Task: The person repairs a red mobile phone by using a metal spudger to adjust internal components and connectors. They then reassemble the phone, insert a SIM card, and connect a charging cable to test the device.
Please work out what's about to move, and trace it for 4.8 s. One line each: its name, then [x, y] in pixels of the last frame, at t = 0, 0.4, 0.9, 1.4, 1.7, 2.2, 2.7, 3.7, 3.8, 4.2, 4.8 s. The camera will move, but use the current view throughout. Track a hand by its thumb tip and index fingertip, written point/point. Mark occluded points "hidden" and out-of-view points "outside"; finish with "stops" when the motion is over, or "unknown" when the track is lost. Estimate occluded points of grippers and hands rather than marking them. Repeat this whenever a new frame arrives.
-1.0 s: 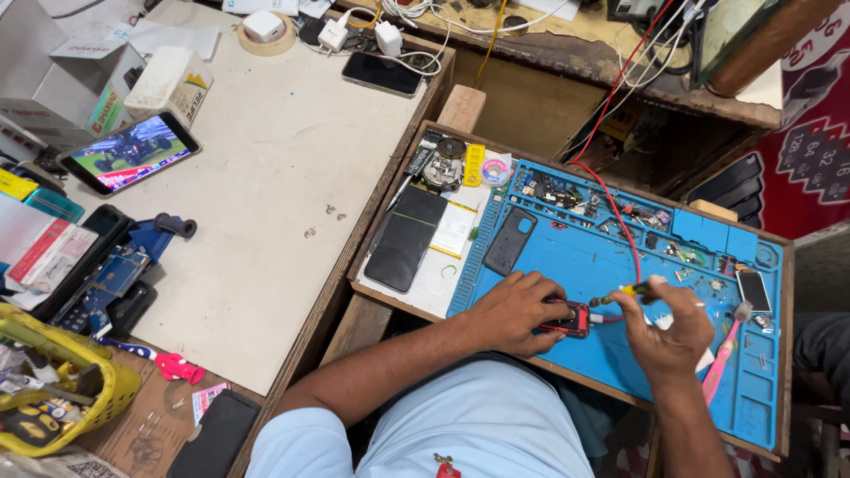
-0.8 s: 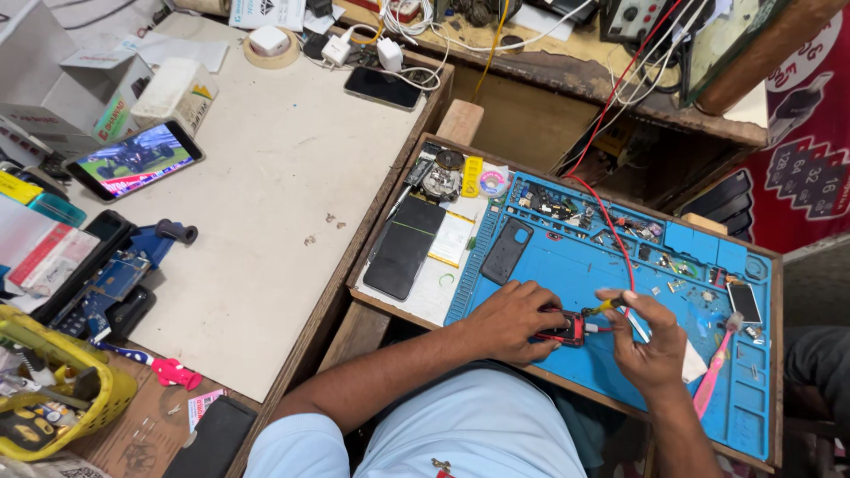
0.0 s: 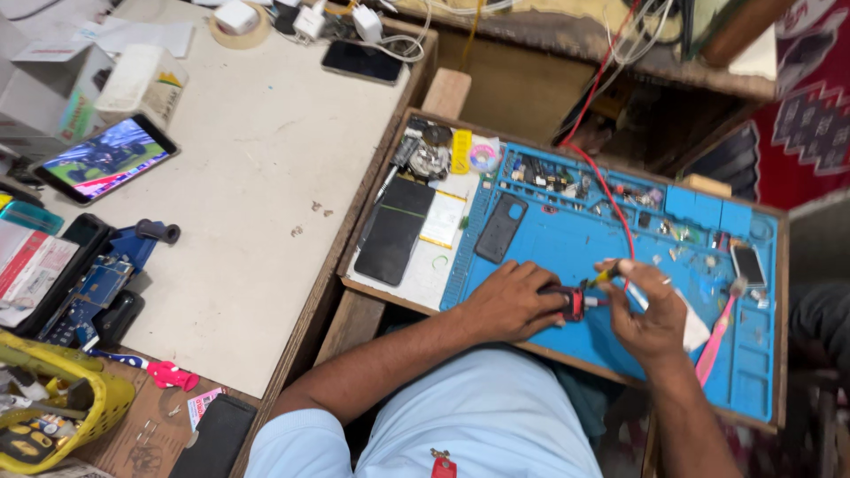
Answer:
yellow and black screwdriver: [603, 276] [617, 276] [625, 284] [630, 292] [620, 290] [605, 278] [610, 274] [616, 270] [612, 272] [625, 272] [658, 273]
right hand: [597, 282]/[629, 265] [597, 289]/[642, 271] [609, 289]/[659, 274] [612, 296]/[671, 288] [602, 295]/[654, 284] [590, 285]/[633, 266] [594, 281]/[633, 264] [593, 281]/[638, 261] [592, 278]/[637, 260] [607, 273]/[656, 260] [639, 271]/[696, 267]

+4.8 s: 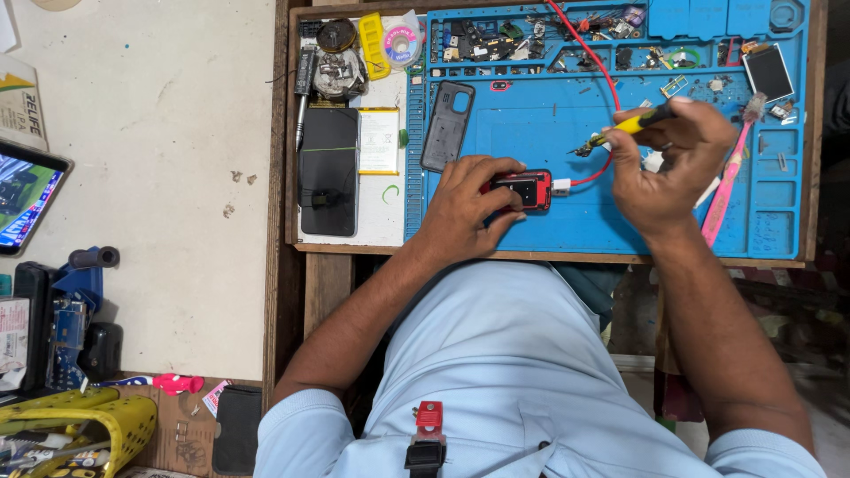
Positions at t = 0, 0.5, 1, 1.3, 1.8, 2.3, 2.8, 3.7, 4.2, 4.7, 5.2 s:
yellow and black screwdriver: [630, 126] [596, 133] [622, 126] [630, 156] [642, 170] [614, 182] [500, 108] [578, 176] [593, 152] [591, 149] [601, 146]
red mobile phone: [514, 193] [511, 199] [514, 186] [517, 185] [510, 185] [506, 186] [505, 197] [494, 221] [499, 213] [501, 208] [499, 201]
left hand: [521, 223]/[514, 207] [519, 226]/[516, 198] [525, 216]/[521, 193] [533, 216]/[520, 190] [547, 232]/[535, 207] [539, 213]/[529, 200] [553, 277]/[534, 271] [503, 230]/[497, 194] [504, 224]/[506, 205] [508, 227]/[509, 203] [504, 214]/[506, 200]
right hand: [608, 130]/[674, 107] [580, 138]/[633, 109] [611, 134]/[676, 107] [620, 164]/[690, 136] [631, 178]/[702, 149] [608, 183]/[671, 160] [498, 112]/[542, 87] [596, 169]/[587, 169] [591, 160]/[611, 156] [592, 149]/[601, 154] [591, 158]/[618, 147]

